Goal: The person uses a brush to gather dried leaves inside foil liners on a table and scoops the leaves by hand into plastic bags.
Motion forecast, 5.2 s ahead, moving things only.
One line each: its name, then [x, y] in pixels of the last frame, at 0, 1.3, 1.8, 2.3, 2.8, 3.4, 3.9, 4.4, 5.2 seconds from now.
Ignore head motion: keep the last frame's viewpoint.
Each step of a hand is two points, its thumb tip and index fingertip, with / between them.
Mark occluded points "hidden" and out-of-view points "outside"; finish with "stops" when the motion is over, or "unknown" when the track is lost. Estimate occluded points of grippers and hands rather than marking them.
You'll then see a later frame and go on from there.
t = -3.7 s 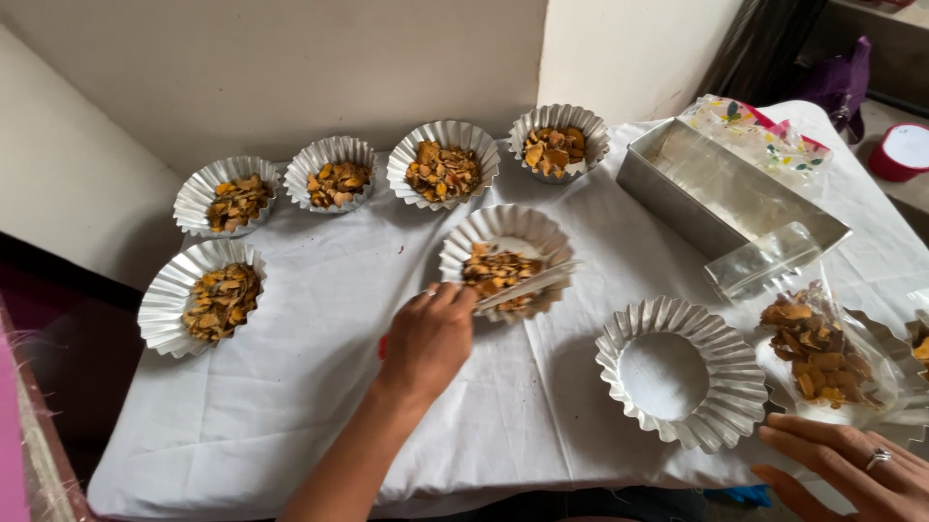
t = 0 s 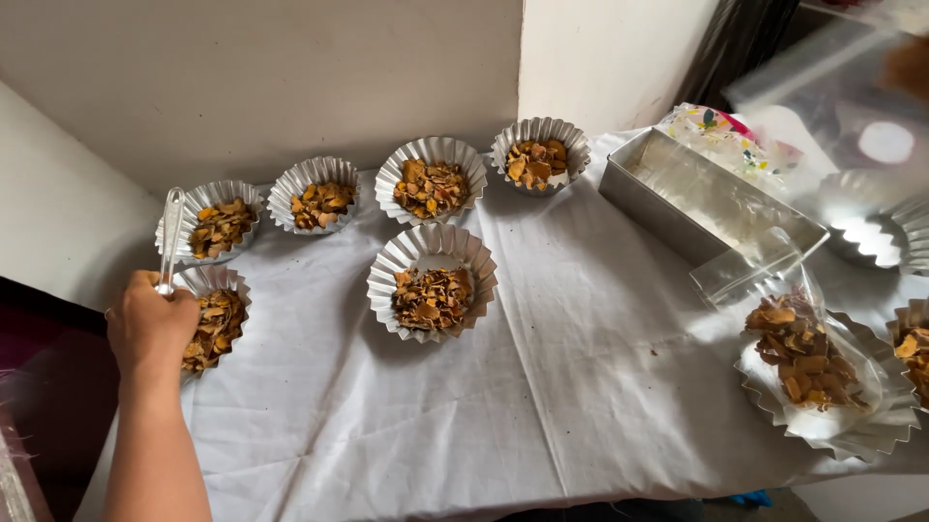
red silicone brush with clear handle: [165, 276] [174, 292] [173, 307] stops
fluted foil liner: [431, 281] [431, 281] [431, 281] [431, 281] [431, 281] [431, 281] [463, 282] stops
fluted foil liner of dried leaves: [912, 352] [912, 352] [646, 309] [414, 271] [315, 313] [326, 305] stops
fluted foil liner: [824, 394] [824, 394] [824, 394] [824, 394] [824, 394] [824, 394] [831, 405] [922, 390] [881, 392]
clear plastic bag filled with dried leaves: [797, 345] [797, 345] [797, 345] [797, 345] [797, 345] [797, 345] [816, 368] [921, 357] [873, 349]
bunch of dried brown leaves: [433, 297] [433, 297] [433, 297] [433, 297] [433, 297] [433, 297] [473, 294] [474, 299] [468, 294]
left hand: [177, 294]/[162, 283] [191, 287]/[177, 279] [461, 402]/[454, 395] [473, 377]/[449, 343] [466, 388]/[461, 361] [475, 379]/[475, 357] [483, 336]/[482, 313] [476, 326]/[477, 304] [505, 346]/[515, 322]

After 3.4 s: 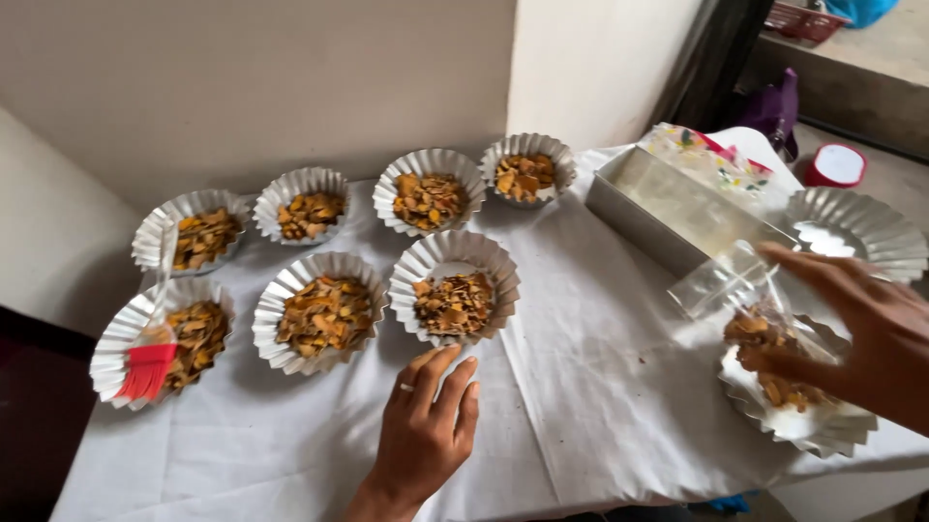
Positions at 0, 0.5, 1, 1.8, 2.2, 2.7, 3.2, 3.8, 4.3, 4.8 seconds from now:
fluted foil liner: [798, 394] [801, 395] [879, 377] [842, 368] stops
clear plastic bag filled with dried leaves: [772, 348] [786, 361] [875, 346] [836, 325] stops
small clear plastic bag: hidden hidden hidden hidden [693, 175] [596, 222] [503, 254] [517, 264] [521, 260] [531, 259]
left hand: [474, 382]/[473, 361] [480, 340]/[478, 317] [472, 332]/[473, 310] [500, 352]/[508, 328] [497, 346]/[518, 331] [503, 286]/[481, 246] [491, 275]/[477, 242] [520, 308]/[517, 260] [530, 322]/[522, 283] [508, 300]/[488, 252]
right hand: [752, 362]/[760, 241] [760, 438]/[801, 326] [845, 417]/[922, 314] [694, 199]/[716, 158] [712, 192]/[713, 201] [653, 216]/[642, 214] [488, 310]/[516, 196] [512, 303]/[500, 227] [513, 304]/[517, 223] [504, 305]/[518, 229]

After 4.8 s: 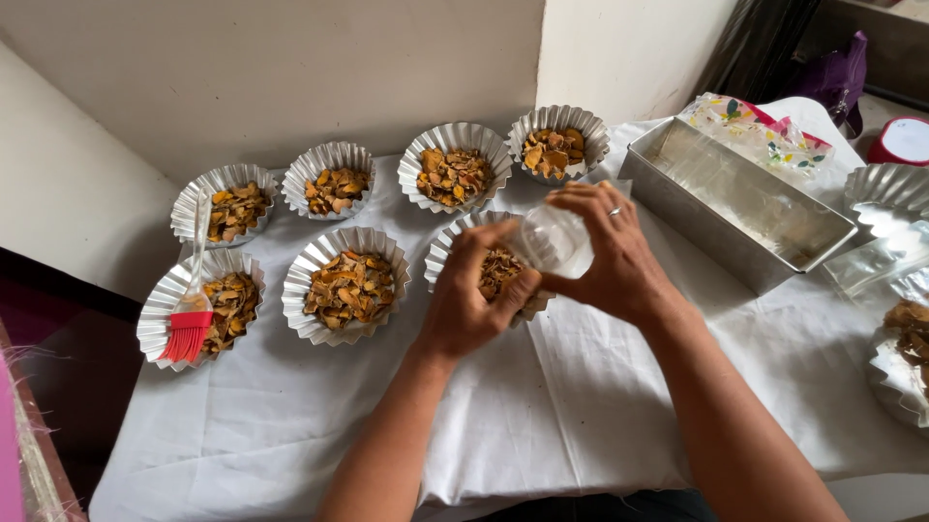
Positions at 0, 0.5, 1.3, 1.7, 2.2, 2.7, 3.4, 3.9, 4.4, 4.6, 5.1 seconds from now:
fluted foil liner: [489, 268] [491, 268] [515, 251] stops
small clear plastic bag: [563, 235] [578, 220] [581, 218] [581, 218] [578, 222] [569, 226] [562, 225] [573, 208] [571, 215] [575, 215] [577, 222]
bunch of dried brown leaves: [499, 274] [511, 274] [533, 264] [533, 258] [529, 256] [515, 250] [524, 256] [523, 258] [517, 260] [517, 254] [525, 257]
left hand: [536, 277]/[517, 225] [519, 335]/[514, 305] [520, 268]/[510, 255] [536, 273]/[498, 272] [540, 272]/[506, 263] [513, 218]/[502, 227] [512, 213]/[514, 216] [523, 232]/[516, 231] [495, 245]/[479, 233] [531, 277]/[484, 261] [537, 276]/[502, 236]
right hand: [530, 282]/[551, 202] [545, 272]/[565, 183] [548, 266]/[572, 184] [548, 267]/[567, 182] [547, 271]/[561, 185] [540, 270]/[561, 184] [532, 272]/[556, 183] [536, 261]/[579, 169] [537, 265]/[572, 172] [541, 265]/[575, 172] [541, 277]/[562, 181]

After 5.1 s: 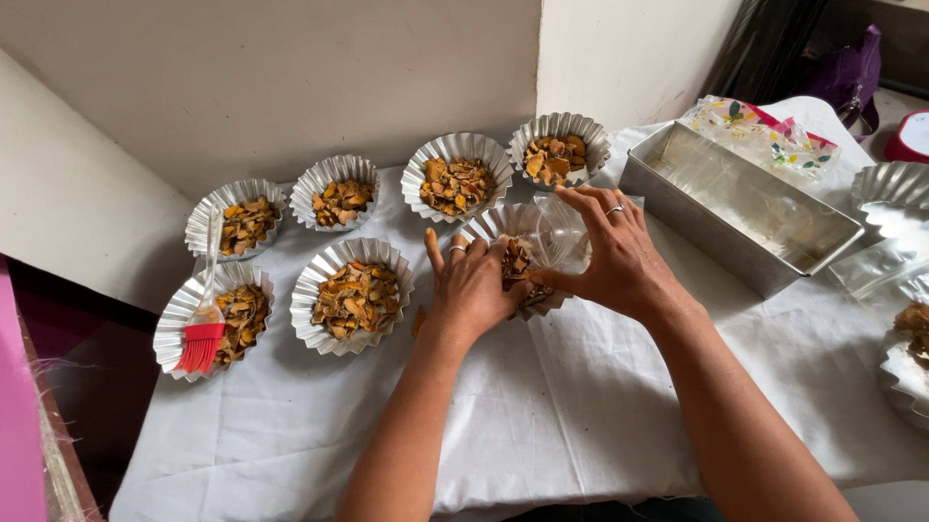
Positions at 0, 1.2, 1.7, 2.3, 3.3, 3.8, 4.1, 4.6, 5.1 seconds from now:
small clear plastic bag: [573, 229] [584, 224] [577, 226] [567, 229] [553, 236] [558, 237] [584, 198] [578, 214] [570, 225]
bunch of dried brown leaves: [520, 265] [519, 266] [525, 261] [515, 242] [517, 246] [513, 246] [527, 263] [533, 259] [527, 266]
left hand: [536, 283]/[502, 244] [497, 296]/[484, 278] [502, 272]/[505, 257] [513, 250]/[512, 237] [531, 218]/[511, 185] [529, 241]/[522, 223] [523, 206]/[509, 198] [551, 285]/[524, 234] [543, 294]/[524, 243]
right hand: [539, 283]/[558, 189] [549, 276]/[571, 185] [544, 279]/[567, 191] [538, 279]/[558, 190] [531, 288]/[551, 191] [531, 288]/[551, 196] [554, 247]/[600, 148] [545, 259]/[579, 166] [547, 277]/[571, 189]

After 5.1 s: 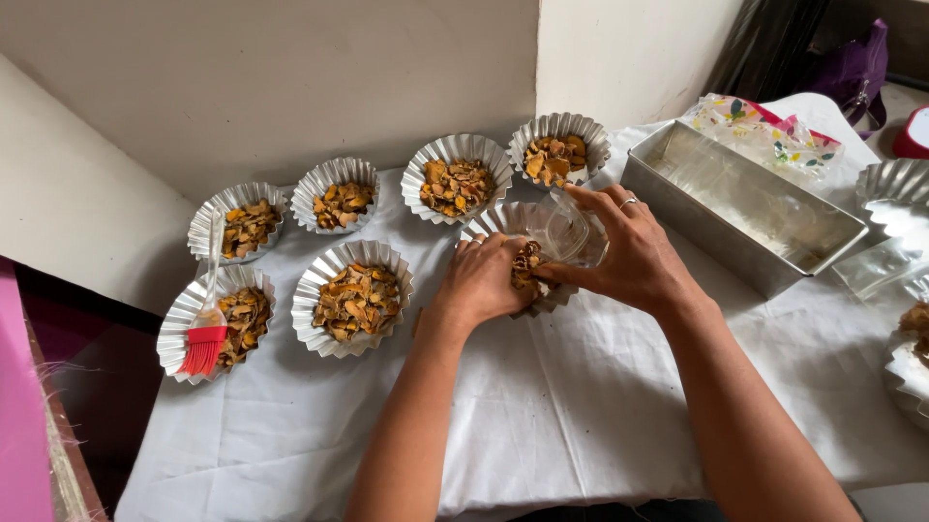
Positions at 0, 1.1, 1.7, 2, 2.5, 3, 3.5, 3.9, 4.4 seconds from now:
small clear plastic bag: [570, 228] [558, 237] [556, 231] [572, 216] [578, 212] [556, 234] [559, 233] [553, 233] [559, 229]
bunch of dried brown leaves: [528, 268] [518, 238] [536, 231] [558, 214] [565, 211] [542, 237] [544, 235] [535, 227] [545, 225]
left hand: [545, 297]/[525, 246] [531, 224]/[519, 212] [526, 220]/[549, 192] [498, 204]/[503, 173] [535, 264]/[526, 266] [523, 291]/[509, 261] [508, 269]/[519, 234] [532, 218]/[515, 177] [531, 230]/[537, 194]
right hand: [547, 281]/[571, 192] [532, 284]/[553, 193] [534, 276]/[562, 184] [547, 261]/[582, 172] [550, 260]/[586, 166] [540, 289]/[557, 193] [542, 283]/[560, 189] [534, 282]/[557, 190] [533, 277]/[567, 183]

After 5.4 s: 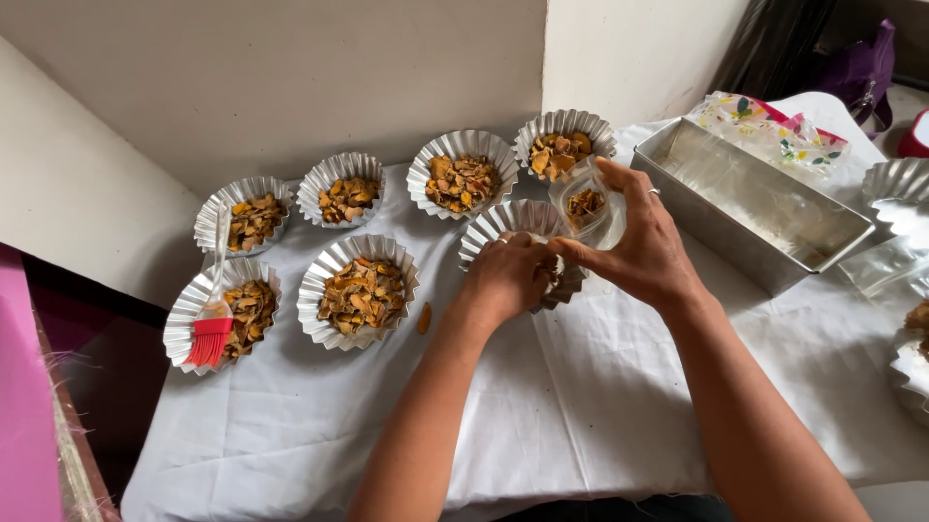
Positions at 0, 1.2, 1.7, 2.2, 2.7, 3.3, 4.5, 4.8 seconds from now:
small clear plastic bag: [586, 204] [573, 226] [560, 234] [585, 203] [582, 206] [582, 207] [559, 227] [559, 231]
bunch of dried brown leaves: [584, 206] [559, 239] [539, 230] [575, 206] [572, 212] [572, 211] [546, 233] [534, 230]
left hand: [547, 276]/[548, 262] [527, 233]/[530, 221] [542, 224]/[548, 199] [516, 288]/[535, 287] [500, 278]/[517, 269] [500, 275]/[504, 272] [519, 218]/[515, 200] [538, 223]/[540, 212]
right hand: [551, 251]/[601, 161] [552, 280]/[564, 182] [541, 285]/[562, 187] [558, 250]/[602, 156] [552, 253]/[595, 158] [554, 255]/[595, 159] [543, 274]/[564, 182] [538, 276]/[559, 186]

